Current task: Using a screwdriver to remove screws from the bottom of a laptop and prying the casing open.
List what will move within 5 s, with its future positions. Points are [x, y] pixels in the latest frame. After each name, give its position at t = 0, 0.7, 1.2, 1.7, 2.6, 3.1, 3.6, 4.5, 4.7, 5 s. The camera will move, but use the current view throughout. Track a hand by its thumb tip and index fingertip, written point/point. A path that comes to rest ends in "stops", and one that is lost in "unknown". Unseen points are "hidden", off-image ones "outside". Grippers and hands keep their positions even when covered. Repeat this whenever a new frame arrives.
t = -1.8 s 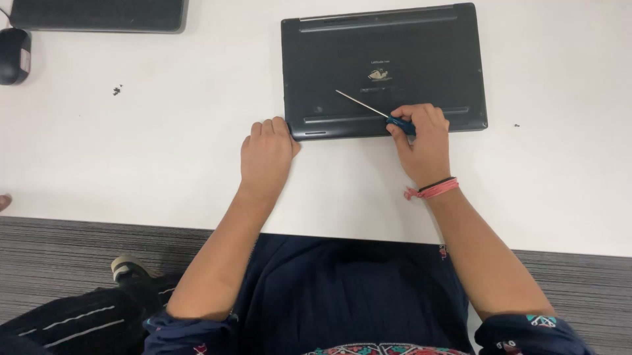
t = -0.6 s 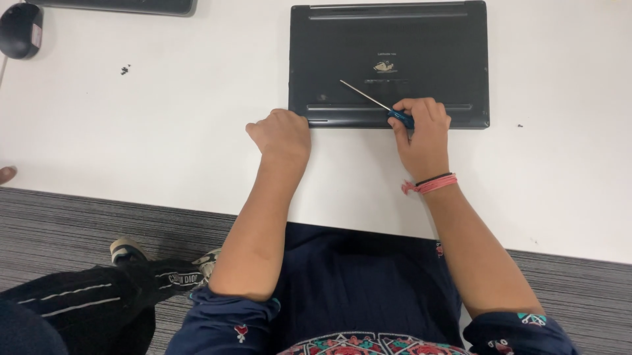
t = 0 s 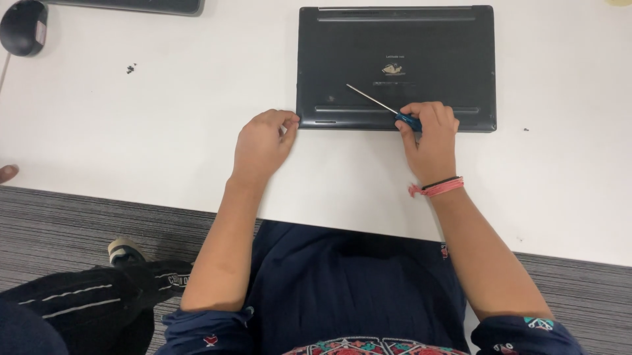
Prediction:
blue-handled screwdriver: [387, 107] [387, 107] [383, 111] [360, 103] [326, 99] [314, 107] hidden hidden hidden hidden
left hand: [295, 125]/[295, 120] [291, 123]/[287, 129] [322, 130]/[305, 106] [325, 126]/[311, 106] [327, 128]/[312, 107] [327, 127]/[312, 107] [324, 128]/[306, 119] stops
right hand: [397, 123]/[403, 114] [398, 122]/[403, 113] [394, 124]/[399, 115] [374, 106]/[382, 93] [337, 94]/[335, 86] [342, 89]/[338, 90] [318, 95]/[329, 93] [336, 104]/[341, 90] [333, 106]/[338, 91] [330, 102]/[335, 92]

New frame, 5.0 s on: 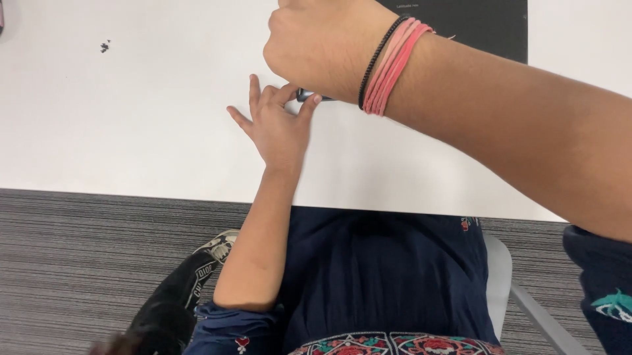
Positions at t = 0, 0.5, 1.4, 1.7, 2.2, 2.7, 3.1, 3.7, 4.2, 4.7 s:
left hand: [320, 101]/[302, 88] [321, 94]/[304, 86] [324, 100]/[304, 84] [323, 100]/[305, 85] [324, 98]/[304, 86] [323, 99]/[304, 86] [323, 98]/[304, 87] [323, 98]/[304, 87] [307, 96]/[281, 74] [310, 92]/[269, 67]
right hand: [324, 70]/[330, 57] [332, 69]/[340, 54] [330, 69]/[345, 57] [329, 69]/[344, 57] [326, 78]/[339, 60] [330, 78]/[345, 59] [330, 74]/[342, 62] [333, 74]/[344, 59] [303, 84]/[310, 74] [292, 93]/[303, 84]

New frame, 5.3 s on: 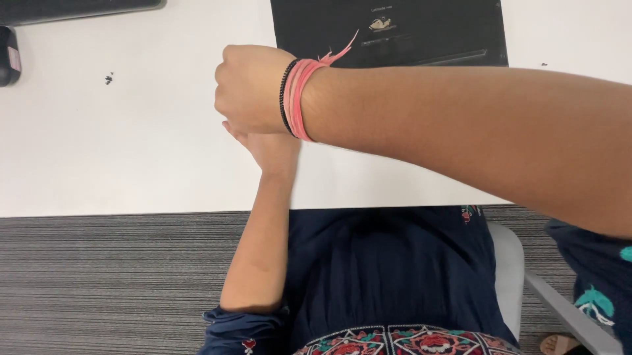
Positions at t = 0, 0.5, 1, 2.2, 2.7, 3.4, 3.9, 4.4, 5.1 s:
black laptop: [388, 28] [388, 28] [388, 28] [388, 28] [388, 28] [388, 28] [388, 28] [388, 28] [380, 3]
blue-handled screwdriver: hidden hidden hidden hidden hidden [324, 34] [315, 39] [312, 43] [334, 57]
left hand: [298, 95]/[257, 73] [291, 94]/[260, 79] [298, 104]/[261, 81] [282, 105]/[265, 85] [289, 104]/[267, 88] [295, 101]/[277, 83] [267, 101]/[266, 98] [265, 100]/[263, 111] [289, 110]/[282, 118]
right hand: [251, 119]/[271, 113] [275, 117]/[281, 116] [288, 96]/[292, 86] [289, 97]/[291, 95] [293, 95]/[289, 87] [328, 50]/[338, 39] [318, 64]/[330, 43] [317, 62]/[329, 47] [347, 62]/[350, 56]

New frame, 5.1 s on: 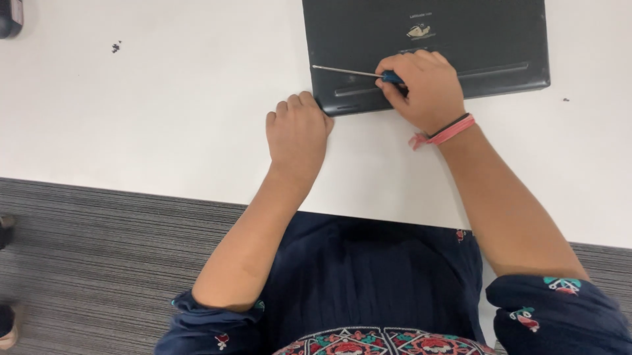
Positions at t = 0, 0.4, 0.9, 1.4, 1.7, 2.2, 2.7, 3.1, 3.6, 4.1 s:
black laptop: [425, 32] [436, 22] [441, 24] [443, 26] [407, 33] [402, 27] [401, 13] [367, 9] [346, 30] [343, 40]
blue-handled screwdriver: [367, 74] [400, 64] [418, 53] [436, 66] [453, 93] [500, 93] [508, 79] [539, 62] [538, 57] [527, 64]
left hand: [316, 116]/[310, 123] [343, 124]/[344, 96] [360, 141]/[373, 87] [367, 137]/[379, 84] [398, 120]/[398, 63] [427, 113]/[410, 63] [412, 111]/[418, 45] [437, 109]/[413, 52] [437, 112]/[407, 67] [429, 105]/[424, 56]
right hand: [379, 80]/[382, 74] [408, 73]/[414, 65] [437, 68]/[427, 52] [449, 91]/[456, 79] [462, 129]/[456, 101] [500, 100]/[497, 90] [518, 81]/[508, 66] [556, 50]/[553, 42] [557, 64]/[610, 24] [538, 73]/[597, 24]

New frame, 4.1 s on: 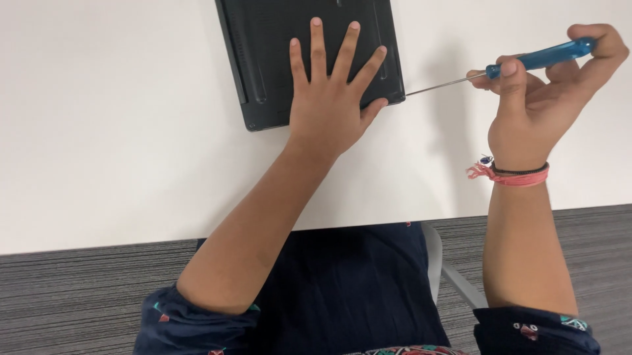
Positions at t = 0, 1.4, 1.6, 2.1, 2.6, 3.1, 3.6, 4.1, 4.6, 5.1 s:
black laptop: [304, 15] [314, 34] stops
blue-handled screwdriver: [495, 71] [486, 78] [484, 78] [480, 78] [466, 82] [471, 70] [482, 84] [488, 94] [486, 97] [483, 94]
right hand: [501, 81]/[562, 42] [495, 83]/[554, 57] [498, 90]/[559, 55] [482, 73]/[538, 55] [482, 78]/[529, 61] [506, 60]/[501, 51] [504, 98]/[486, 84] [507, 103]/[498, 84] [505, 103]/[498, 87] [493, 108]/[492, 87]

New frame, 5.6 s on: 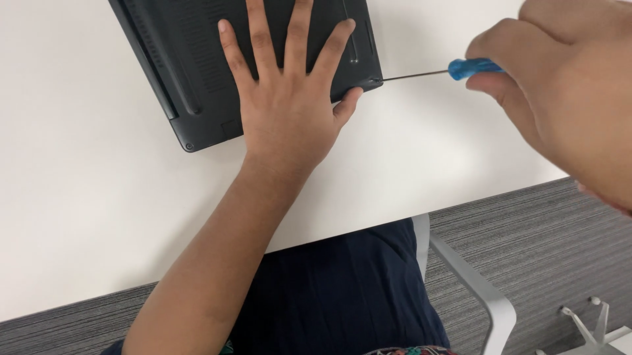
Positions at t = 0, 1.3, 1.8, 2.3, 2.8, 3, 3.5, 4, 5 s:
blue-handled screwdriver: [455, 69] [447, 83] [436, 82] [433, 84] [447, 75] [452, 72] [456, 66] [462, 73] [445, 70]
right hand: [472, 79]/[493, 52] [486, 92]/[454, 72] [494, 72]/[492, 63] [495, 73]/[502, 80] [485, 67]/[460, 53] [491, 78]/[464, 68] [495, 80]/[474, 57] [476, 95]/[479, 61] [496, 50]/[495, 48]

